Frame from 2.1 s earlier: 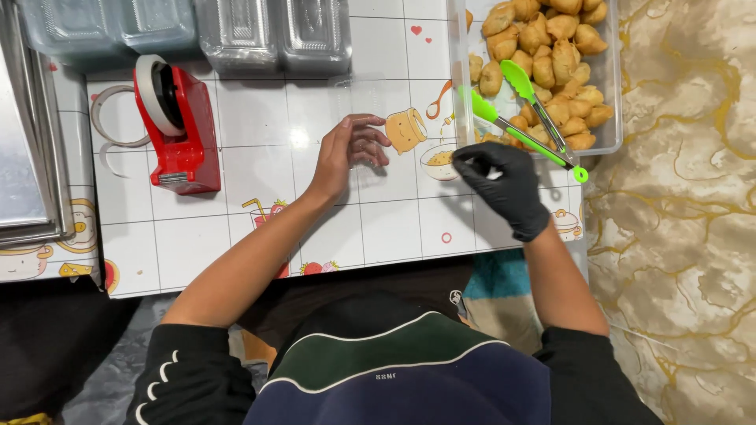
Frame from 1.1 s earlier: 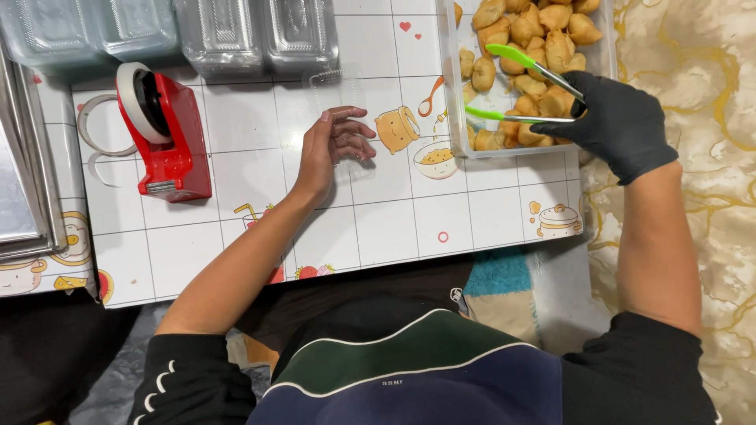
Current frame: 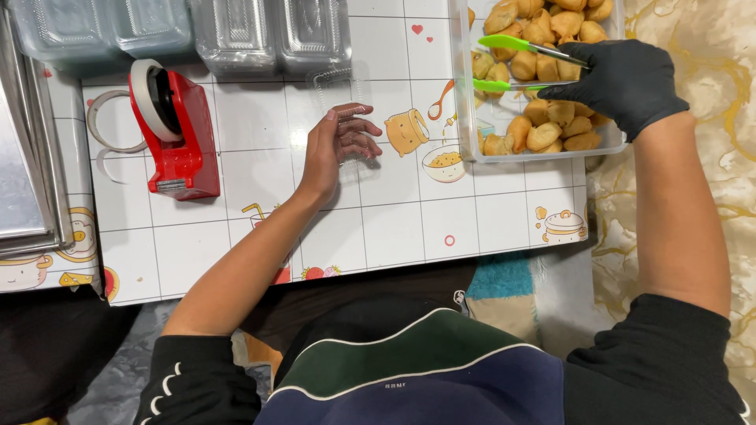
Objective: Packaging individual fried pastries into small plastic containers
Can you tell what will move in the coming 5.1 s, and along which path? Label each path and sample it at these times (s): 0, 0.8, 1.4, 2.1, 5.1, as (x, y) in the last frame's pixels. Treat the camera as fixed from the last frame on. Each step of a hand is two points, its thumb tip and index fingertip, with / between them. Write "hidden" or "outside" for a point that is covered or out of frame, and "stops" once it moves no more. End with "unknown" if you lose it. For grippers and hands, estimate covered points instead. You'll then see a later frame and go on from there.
green-tipped metal tongs: (543, 68) (532, 57) (533, 54) (423, 126) hidden
golden fried pastry: (504, 45) (503, 45) (488, 49) (358, 124) hidden
left hand: (333, 109)/(369, 113) (337, 111)/(372, 116) (336, 111)/(366, 103) (336, 112)/(353, 86) (334, 107)/(361, 92)
right hand: (540, 93)/(562, 49) (532, 81)/(556, 43) (557, 69)/(568, 54) (457, 134)/(458, 114) unknown

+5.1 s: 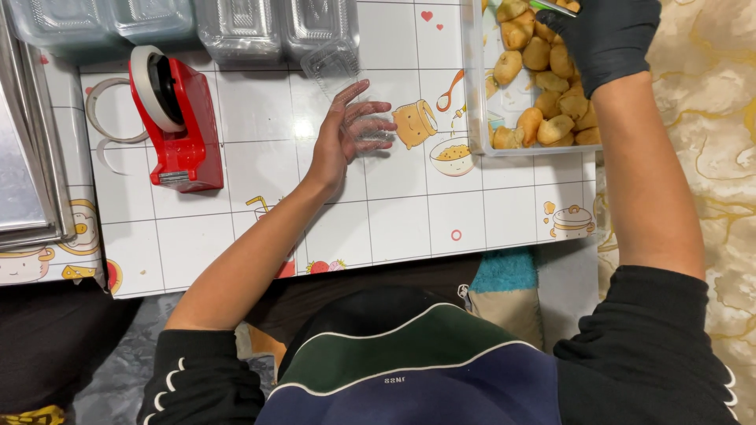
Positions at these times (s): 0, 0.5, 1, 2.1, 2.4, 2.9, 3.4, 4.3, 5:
green-tipped metal tongs: hidden (559, 21) (534, 18) (438, 134) (435, 135) (437, 142) (438, 142) (553, 74) (547, 94)
small clear plastic clamshell container: (352, 102) (352, 102) (352, 100) (369, 115) (369, 117) (373, 122) (367, 119) stops
left hand: (341, 100)/(368, 84) (340, 100)/(368, 85) (339, 99)/(367, 86) (347, 104)/(377, 110) (349, 104)/(377, 111) (351, 103)/(381, 118) (345, 101)/(379, 111) (351, 104)/(379, 110) (343, 98)/(361, 116)

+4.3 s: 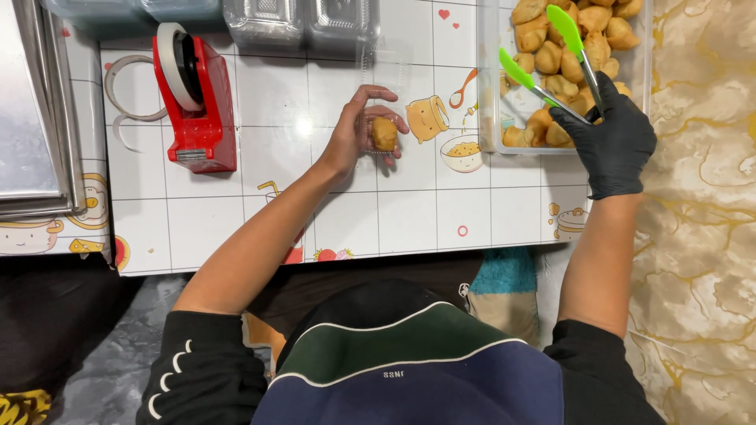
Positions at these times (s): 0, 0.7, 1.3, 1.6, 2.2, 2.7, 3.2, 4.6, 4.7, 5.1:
green-tipped metal tongs: (562, 78) (555, 96) stops
small clear plastic clamshell container: (385, 111) (381, 109) (375, 117) (375, 112) (380, 127) (404, 108) (408, 106) (407, 109) (408, 111) (398, 126)
golden fried pastry: (383, 133) (380, 133) (375, 122) (376, 115) (380, 131) (400, 110) (405, 108) (406, 117) (408, 117) (399, 136)
left hand: (366, 94)/(392, 103) (359, 88)/(375, 107) (350, 71)/(377, 100) (375, 99)/(370, 87) (373, 128)/(378, 108) (384, 103)/(385, 94) (386, 105)/(384, 99) (386, 105)/(380, 106) (387, 106)/(382, 109) (392, 117)/(385, 119)
right hand: (553, 109)/(588, 72) (437, 105)/(451, 66) (413, 104)/(388, 86) (386, 111)/(392, 107) (382, 124)/(394, 104) (413, 104)/(422, 74) (419, 98)/(415, 81) (385, 125)/(401, 81) (383, 127)/(404, 76) (378, 140)/(377, 99)

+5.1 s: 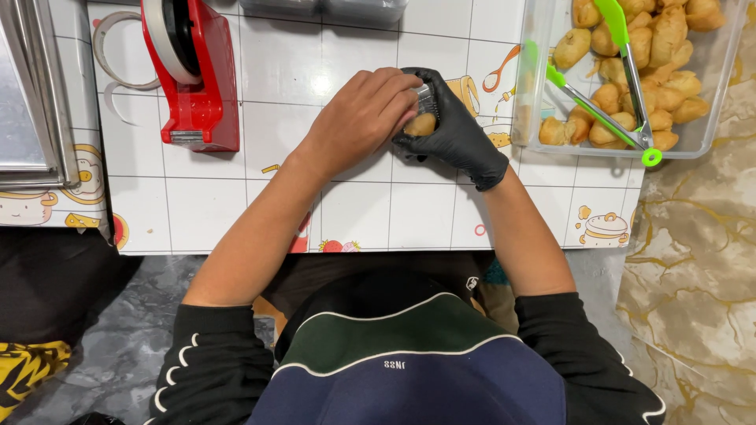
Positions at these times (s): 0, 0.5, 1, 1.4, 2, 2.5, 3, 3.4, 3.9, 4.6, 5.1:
small clear plastic clamshell container: (419, 113) (412, 120) (408, 135) (403, 155) (400, 137) (375, 134) (372, 121) (360, 120) (360, 120) (384, 112) (406, 107)
golden fried pastry: (419, 124) (414, 129) (413, 133) (407, 157) (393, 137) (363, 132) (359, 125) (355, 126) (356, 127) (382, 117) (402, 107)
left hand: (413, 102)/(405, 104) (407, 108)/(404, 111) (376, 138)/(404, 128) (387, 160)/(391, 160) (383, 149)/(374, 151) (372, 145)/(367, 151) (358, 135)/(357, 141) (361, 134)/(358, 137) (337, 123)/(340, 129) (217, 271)/(206, 264) (136, 289)/(170, 293)
right hand: (396, 127)/(398, 78) (393, 138)/(390, 93) (385, 154)/(387, 87) (380, 184)/(365, 115) (378, 176)/(377, 110) (373, 156)/(363, 104) (370, 141)/(389, 96) (368, 124)/(380, 121) (367, 120)/(376, 120) (397, 111)/(413, 64) (418, 106)/(413, 70)

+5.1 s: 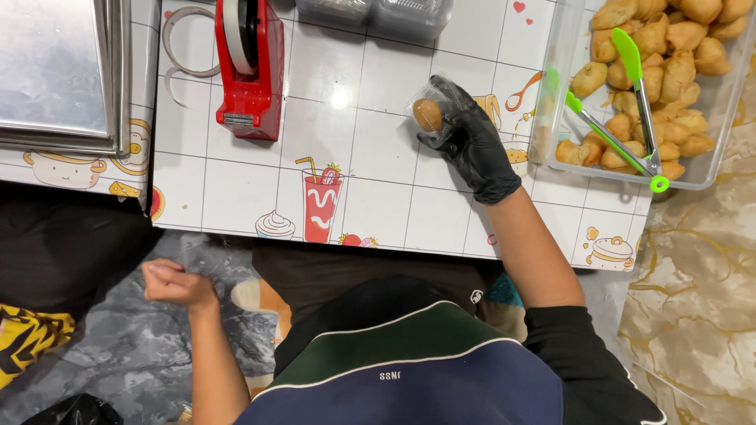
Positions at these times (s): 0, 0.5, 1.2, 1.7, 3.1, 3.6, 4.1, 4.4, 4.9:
golden fried pastry: (428, 114) (426, 102) (436, 101) (435, 111) (437, 117) (436, 117) (435, 117) stops
strip of clear tape: hidden hidden hidden hidden hidden (240, 101) (229, 114) (236, 132) (235, 130)
left hand: (154, 265)/(184, 274) (423, 127)/(413, 100) (409, 110)/(406, 96) (410, 107)/(415, 109) (313, 116)/(323, 119) (233, 90)/(237, 110) (220, 105)/(224, 131) (231, 132)/(241, 150) (234, 136)/(237, 156)
right hand: (443, 114)/(441, 82) (422, 124)/(438, 72) (456, 92)/(451, 81) (455, 97)/(449, 80) (433, 107)/(440, 85) (433, 104)/(441, 84) (432, 105)/(440, 85) (427, 104)/(438, 82) (422, 106)/(433, 83)

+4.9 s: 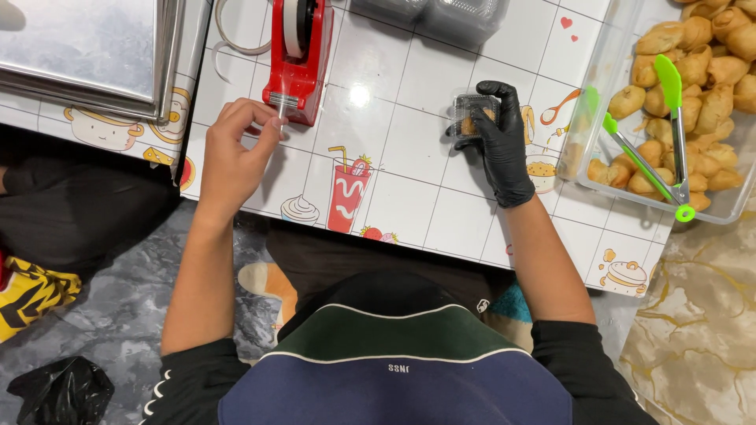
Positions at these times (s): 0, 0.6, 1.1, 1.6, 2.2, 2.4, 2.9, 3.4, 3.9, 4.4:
small clear plastic clamshell container: (475, 117) (474, 118) (476, 117) (490, 110) (486, 113) (485, 114) (482, 114) (484, 114) (482, 115) (490, 113)
golden fried pastry: (470, 124) (470, 125) (473, 124) (485, 116) (481, 119) (480, 120) (478, 120) (480, 121) stops
strip of clear tape: (281, 111) (274, 114) (274, 150) (461, 93) (451, 115) (457, 117) (464, 112) (467, 110) stops
left hand: (279, 117)/(278, 137) (275, 110)/(271, 126) (275, 139)/(283, 158) (464, 87)/(458, 95) (439, 97)/(457, 80) (438, 111)/(462, 90) (459, 111)/(458, 96) (470, 113)/(457, 97) (471, 122)/(453, 109) (466, 112)/(462, 106)
right hand: (464, 110)/(477, 90) (463, 111)/(477, 89) (472, 109)/(479, 85) (492, 102)/(496, 81) (489, 103)/(491, 82) (485, 106)/(491, 82) (483, 106)/(488, 84) (487, 111)/(495, 87) (482, 115)/(489, 90) (498, 108)/(515, 71)

